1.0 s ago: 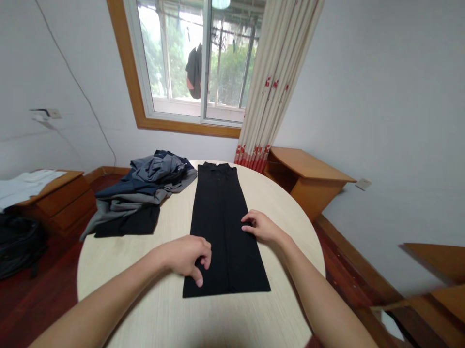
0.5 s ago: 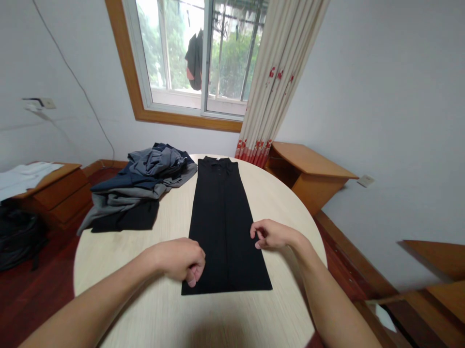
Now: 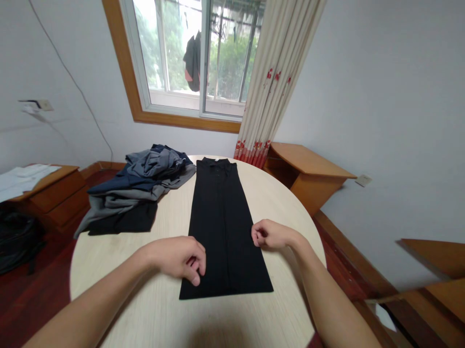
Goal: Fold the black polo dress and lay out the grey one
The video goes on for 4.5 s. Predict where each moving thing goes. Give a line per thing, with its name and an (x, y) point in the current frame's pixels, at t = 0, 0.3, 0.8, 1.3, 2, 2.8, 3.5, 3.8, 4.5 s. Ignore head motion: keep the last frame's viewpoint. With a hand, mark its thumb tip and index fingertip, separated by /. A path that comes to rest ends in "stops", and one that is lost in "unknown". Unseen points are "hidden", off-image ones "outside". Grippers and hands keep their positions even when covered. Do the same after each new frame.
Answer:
black polo dress: (221, 216) (221, 214) (221, 214) (221, 214) (221, 215) (230, 236) (218, 214) (218, 239) (217, 245)
left hand: (198, 286)/(201, 280) (223, 270)/(229, 262) (223, 282)/(223, 283) (228, 291)/(231, 286) (189, 238)/(201, 232) (200, 220)/(201, 219) (193, 238)/(190, 227) (177, 270)/(184, 261) (190, 200)/(184, 204)
right hand: (262, 245)/(258, 246) (238, 248)/(232, 242) (239, 277)/(234, 273) (242, 282)/(239, 277) (258, 232)/(243, 220) (265, 220)/(260, 223) (244, 227)/(246, 224) (259, 255)/(252, 253) (231, 204)/(230, 200)

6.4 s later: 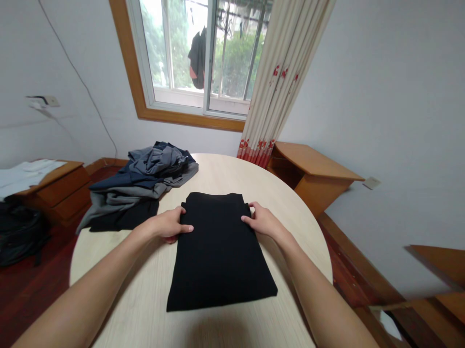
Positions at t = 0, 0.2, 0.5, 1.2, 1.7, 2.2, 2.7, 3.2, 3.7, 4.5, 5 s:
black polo dress: (219, 246) (218, 244) (216, 211) (218, 210) (217, 213) (216, 219) (217, 225) (222, 250) stops
left hand: (192, 226)/(186, 214) (194, 226)/(192, 210) (194, 197)/(192, 191) (191, 239)/(193, 230) (192, 235)/(191, 229) (186, 252)/(185, 246) (196, 241)/(185, 238) (194, 247)/(185, 239) (195, 202)/(190, 204) (194, 199)/(194, 194) (218, 233)/(216, 215)
right hand: (241, 217)/(245, 207) (242, 222)/(243, 213) (245, 197)/(245, 192) (247, 224)/(251, 221) (250, 239)/(250, 235) (257, 250)/(253, 249) (248, 235)/(246, 236) (253, 244)/(253, 239) (240, 207)/(238, 201) (245, 206)/(244, 200) (224, 220)/(226, 205)

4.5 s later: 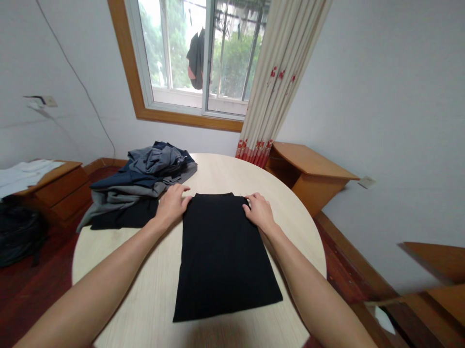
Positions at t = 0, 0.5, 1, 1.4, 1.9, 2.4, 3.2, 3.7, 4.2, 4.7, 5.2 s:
black polo dress: (222, 251) (222, 250) (222, 246) (222, 247) (223, 236) (219, 209) (220, 211) (220, 211) (219, 210) (222, 207) (222, 200)
left hand: (193, 198)/(193, 193) (216, 231)/(214, 214) (204, 219)/(203, 204) (197, 215)/(190, 203) (191, 223)/(195, 214) (215, 220)/(216, 212) (194, 233)/(190, 202) (193, 219)/(197, 205) (182, 234)/(199, 211) (186, 215)/(200, 214) (195, 193)/(196, 196)
right hand: (243, 205)/(242, 199) (223, 219)/(224, 204) unknown

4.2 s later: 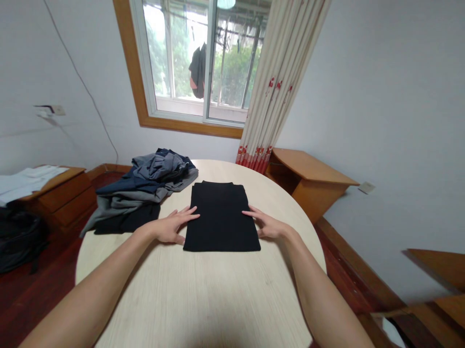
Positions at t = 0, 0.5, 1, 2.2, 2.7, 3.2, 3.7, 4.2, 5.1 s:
black polo dress: (220, 216) (223, 212) (222, 205) (217, 220) (219, 222) (215, 220) (269, 195) (283, 196) (282, 196)
left hand: (184, 238)/(200, 216) (187, 220)/(201, 219) (197, 199)/(197, 202) (220, 223)/(219, 214) (215, 225)/(207, 210) (201, 216)/(194, 202) (195, 215)/(191, 206) unknown
right hand: (253, 236)/(241, 212) (249, 216)/(244, 217) (252, 201)/(251, 204) (225, 215)/(224, 205) (230, 208)/(233, 200) (223, 227)/(221, 210) (261, 195)/(272, 194) (267, 190)/(285, 194) (237, 213)/(240, 205)

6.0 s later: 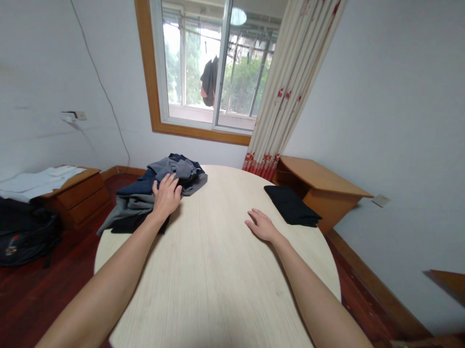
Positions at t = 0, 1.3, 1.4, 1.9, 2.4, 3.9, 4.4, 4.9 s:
grey polo dress: (177, 170) (215, 194) (215, 194) (218, 205) (217, 206) (210, 271) stops
left hand: (181, 187)/(183, 179) (171, 183)/(172, 181) (169, 182)/(169, 180) (207, 207)/(212, 205) (209, 220)/(209, 208) (219, 222)/(217, 206) (214, 220)/(215, 213) (210, 212)/(211, 211)
right hand: (246, 221)/(248, 213) (276, 206)/(274, 204) (271, 207)/(271, 204) (256, 215)/(260, 201) (255, 216)/(258, 201) (252, 219)/(248, 211) (254, 221)/(249, 211) (258, 222)/(251, 211)

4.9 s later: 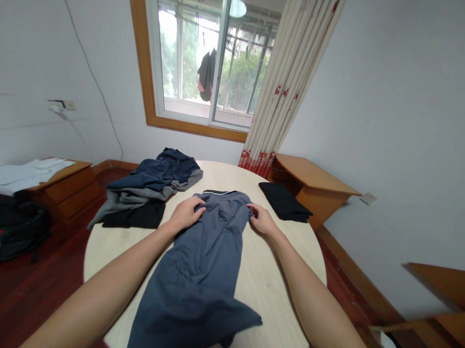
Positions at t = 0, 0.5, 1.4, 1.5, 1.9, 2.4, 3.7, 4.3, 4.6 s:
grey polo dress: (203, 263) (203, 255) (199, 262) (198, 262) (200, 262) (200, 259) (210, 271) stops
left hand: (204, 207)/(206, 206) (196, 200)/(199, 196) (210, 199)/(215, 201) unknown
right hand: (251, 218)/(245, 207) (256, 208)/(262, 200) (216, 232)/(209, 217) (215, 233)/(207, 225) (235, 216)/(235, 199) (248, 207)/(246, 203) (249, 209)/(250, 209) (243, 228)/(242, 221) (250, 227)/(247, 221)

